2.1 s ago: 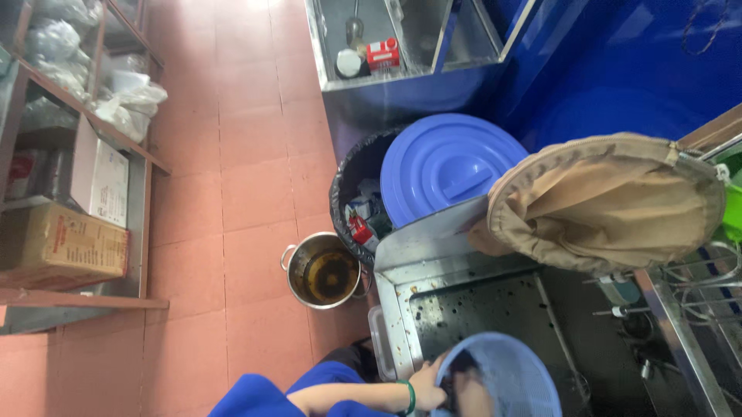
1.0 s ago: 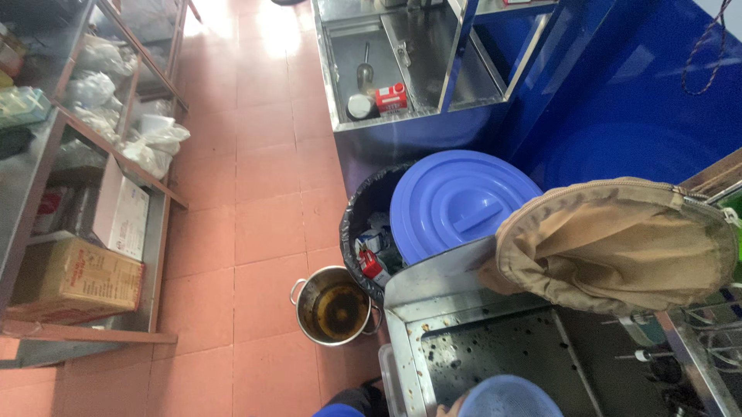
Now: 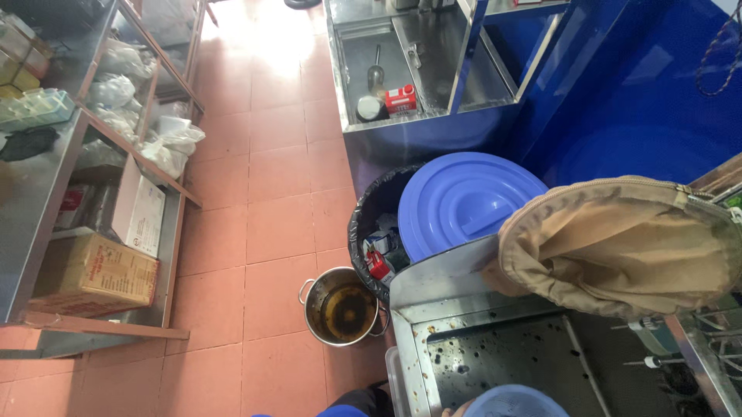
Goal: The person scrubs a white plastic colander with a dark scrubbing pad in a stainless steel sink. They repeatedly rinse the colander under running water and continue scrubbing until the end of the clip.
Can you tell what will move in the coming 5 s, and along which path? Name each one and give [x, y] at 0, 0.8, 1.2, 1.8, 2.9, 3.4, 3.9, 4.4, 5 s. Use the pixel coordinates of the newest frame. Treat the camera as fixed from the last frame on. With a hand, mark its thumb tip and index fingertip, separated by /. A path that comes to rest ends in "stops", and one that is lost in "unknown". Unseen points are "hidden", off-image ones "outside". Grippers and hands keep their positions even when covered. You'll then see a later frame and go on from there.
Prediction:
pale blue-white plastic colander: [515, 404] [525, 392] [517, 363] [533, 385] [523, 375] [524, 373] [522, 373] [522, 374] [517, 366]
dark scrubbing pad: [482, 404] [492, 386] [484, 359] [501, 360] [475, 338] [518, 342] [482, 350] [455, 355] [459, 366]
left hand: outside/[466, 372] [470, 413]/[468, 365] [458, 372]/[454, 334] [472, 381]/[489, 341] [465, 378]/[477, 341] stops
right hand: [441, 360]/[448, 364] [514, 353]/[517, 362] [496, 356]/[504, 356] [486, 360]/[489, 365] [489, 347]/[495, 348] [502, 343]/[504, 349] [471, 356]/[477, 357] [466, 368]/[476, 367] [458, 381]/[462, 376]

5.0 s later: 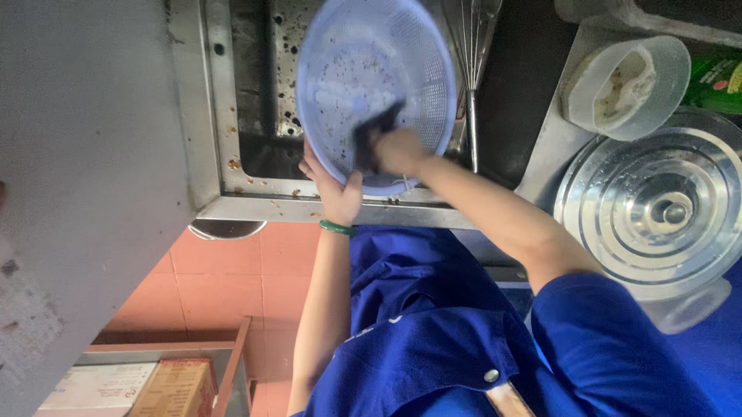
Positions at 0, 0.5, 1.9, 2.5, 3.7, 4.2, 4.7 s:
pale blue-white plastic colander: [376, 93] [386, 94] [379, 90] [380, 98] [392, 86] [363, 90] [352, 86]
dark scrubbing pad: [372, 133] [336, 116] [380, 46] [393, 144] [407, 111] [391, 129] [401, 49]
left hand: [355, 177]/[309, 134] [357, 170]/[312, 127] [352, 183]/[308, 139] [351, 171]/[309, 128] [322, 108]/[335, 129] [316, 97]/[309, 110] [293, 87]/[302, 109]
right hand: [385, 147]/[386, 135] [348, 124]/[342, 103] [362, 70]/[374, 64] [395, 159]/[398, 156] [413, 116]/[427, 100] [400, 112]/[406, 103] [389, 61]/[385, 50]

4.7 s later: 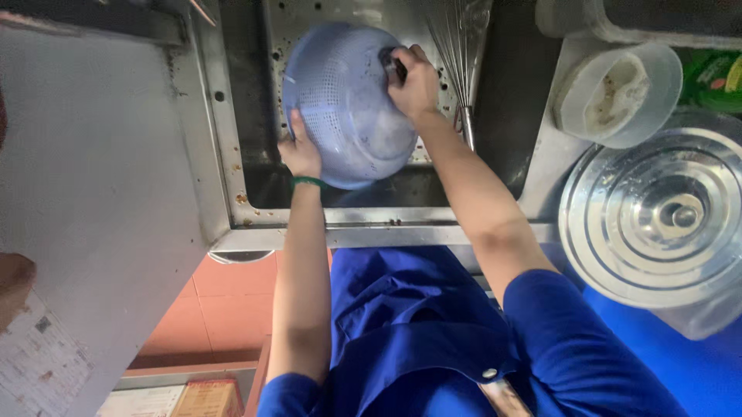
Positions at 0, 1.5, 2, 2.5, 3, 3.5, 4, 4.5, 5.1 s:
pale blue-white plastic colander: [351, 104] [350, 103] [345, 102] [337, 104] [350, 64] [308, 88] [333, 72] [372, 56] [366, 30]
dark scrubbing pad: [394, 66] [381, 154] [358, 115] [396, 130] [642, 53] [607, 81] stops
left hand: [295, 111]/[306, 130] [284, 104]/[302, 133] [280, 104]/[299, 131] [272, 111]/[298, 130] [276, 104]/[296, 82] [242, 114]/[265, 111] [258, 101]/[287, 91] [282, 91]/[312, 69] [270, 80]/[303, 65]
right hand: [383, 79]/[378, 69] [368, 151]/[364, 139] [356, 115]/[357, 103] [398, 125]/[401, 120] [659, 59]/[716, 44] outside outside outside outside

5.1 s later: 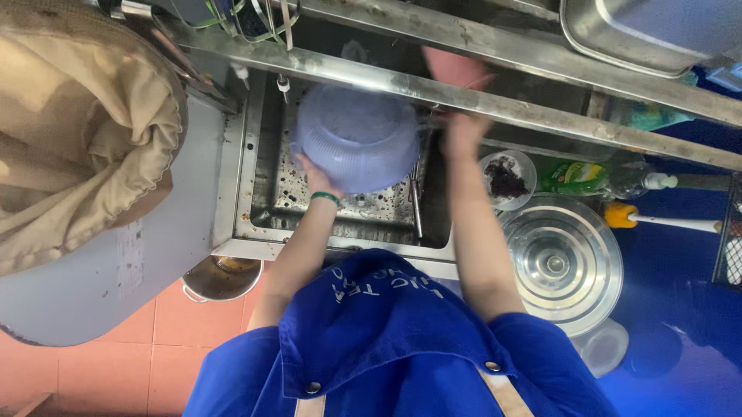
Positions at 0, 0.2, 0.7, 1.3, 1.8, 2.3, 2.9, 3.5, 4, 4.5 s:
pale blue-white plastic colander: [357, 137] [344, 136] [369, 141] [377, 121] [331, 133] [364, 142] [359, 140] [346, 180] [393, 158] [354, 155]
pink plastic mug: [457, 67] [544, 96] [504, 102] [397, 108] [446, 90] [492, 74] [450, 75] [434, 80] [422, 84] [492, 115]
left hand: [295, 156]/[315, 153] [280, 152]/[302, 144] [386, 184]/[384, 173] [387, 156]/[389, 145] [282, 149]/[293, 148] [367, 184]/[372, 170] [357, 171]/[352, 160] [340, 194]/[339, 181] [374, 180]/[376, 169] [306, 162]/[319, 164]
right hand: [463, 94]/[464, 88] [547, 107]/[549, 112] [509, 112]/[508, 105] [398, 103]/[393, 98] [535, 96]/[531, 99] [501, 93]/[500, 91] [450, 103]/[452, 102] [428, 115]/[429, 115] [401, 101]/[403, 91] [485, 131]/[479, 129]

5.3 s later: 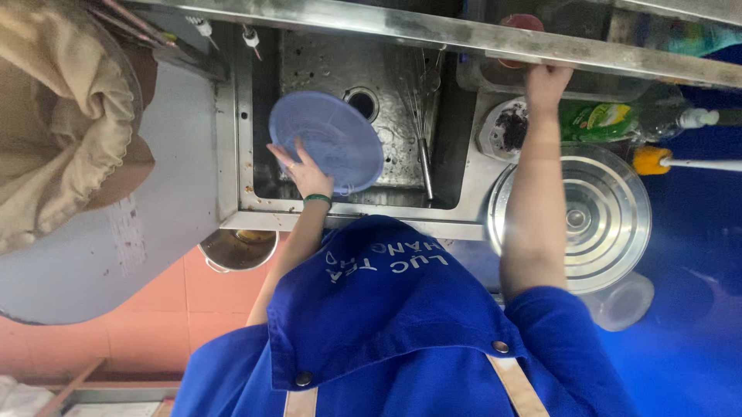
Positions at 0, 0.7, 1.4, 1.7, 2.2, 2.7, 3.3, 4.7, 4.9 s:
pale blue-white plastic colander: [327, 142] [390, 120] [351, 91] [353, 94] [356, 92] [341, 119] [364, 134] [364, 151] [348, 152]
dark scrubbing pad: [512, 127] [512, 127] [512, 127] [512, 127] [512, 127] [516, 131] [447, 141] [345, 180] [354, 164]
pink plastic mug: [521, 30] [361, 57] [516, 72] [536, 21] [398, 67] hidden hidden hidden hidden
left hand: [325, 176]/[290, 141] [347, 120]/[339, 112] [281, 122]/[279, 106] [301, 141]/[296, 121] [357, 128]/[357, 131] [322, 171]/[287, 136] [339, 186]/[311, 172] [342, 213]/[320, 194] [336, 215]/[299, 191]
right hand: [537, 48]/[540, 47] [370, 58]/[369, 55] [520, 56]/[541, 37] [548, 47]/[548, 46] [407, 67]/[406, 59] [521, 136]/[527, 120] [452, 133]/[455, 141] [360, 189]/[362, 173] [369, 177]/[359, 158]

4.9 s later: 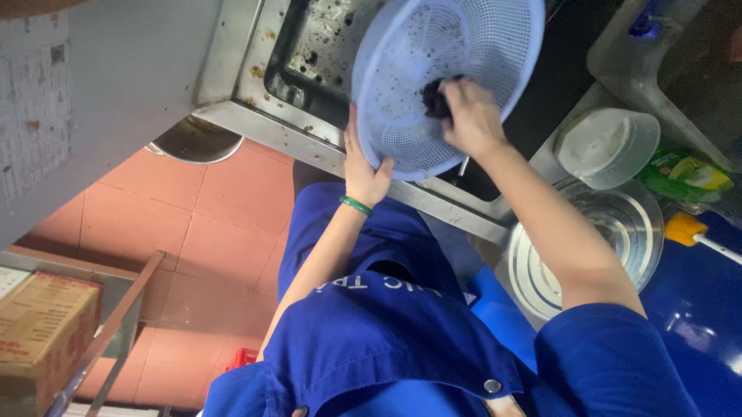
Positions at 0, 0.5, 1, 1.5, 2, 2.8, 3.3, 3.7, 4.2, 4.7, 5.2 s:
pale blue-white plastic colander: [446, 79] [444, 73] [441, 71] [449, 71] [442, 74] [424, 61] [427, 68] [433, 68] [435, 76] [404, 71] [409, 77]
dark scrubbing pad: [438, 98] [383, 95] [374, 114] [387, 106] [370, 109] [366, 47] [405, 45] [417, 40] [421, 76] [390, 118] [382, 126]
left hand: [385, 158]/[351, 105] [375, 143]/[347, 102] [377, 137]/[343, 81] [375, 140]/[346, 83] [371, 141]/[343, 90] [377, 138]/[338, 80] [373, 136]/[343, 80] [377, 132]/[348, 81] [376, 127]/[350, 79] [380, 123]/[344, 69] [379, 130]/[344, 71]
right hand: [441, 121]/[442, 91] [388, 85]/[393, 78] [379, 92]/[378, 88] [387, 82]/[390, 79] [381, 91]/[379, 83] [380, 63]/[391, 46] [408, 21]/[405, 12] [431, 12]/[439, 2] [432, 69]/[438, 58] [397, 122]/[394, 110] [393, 125]/[387, 114]

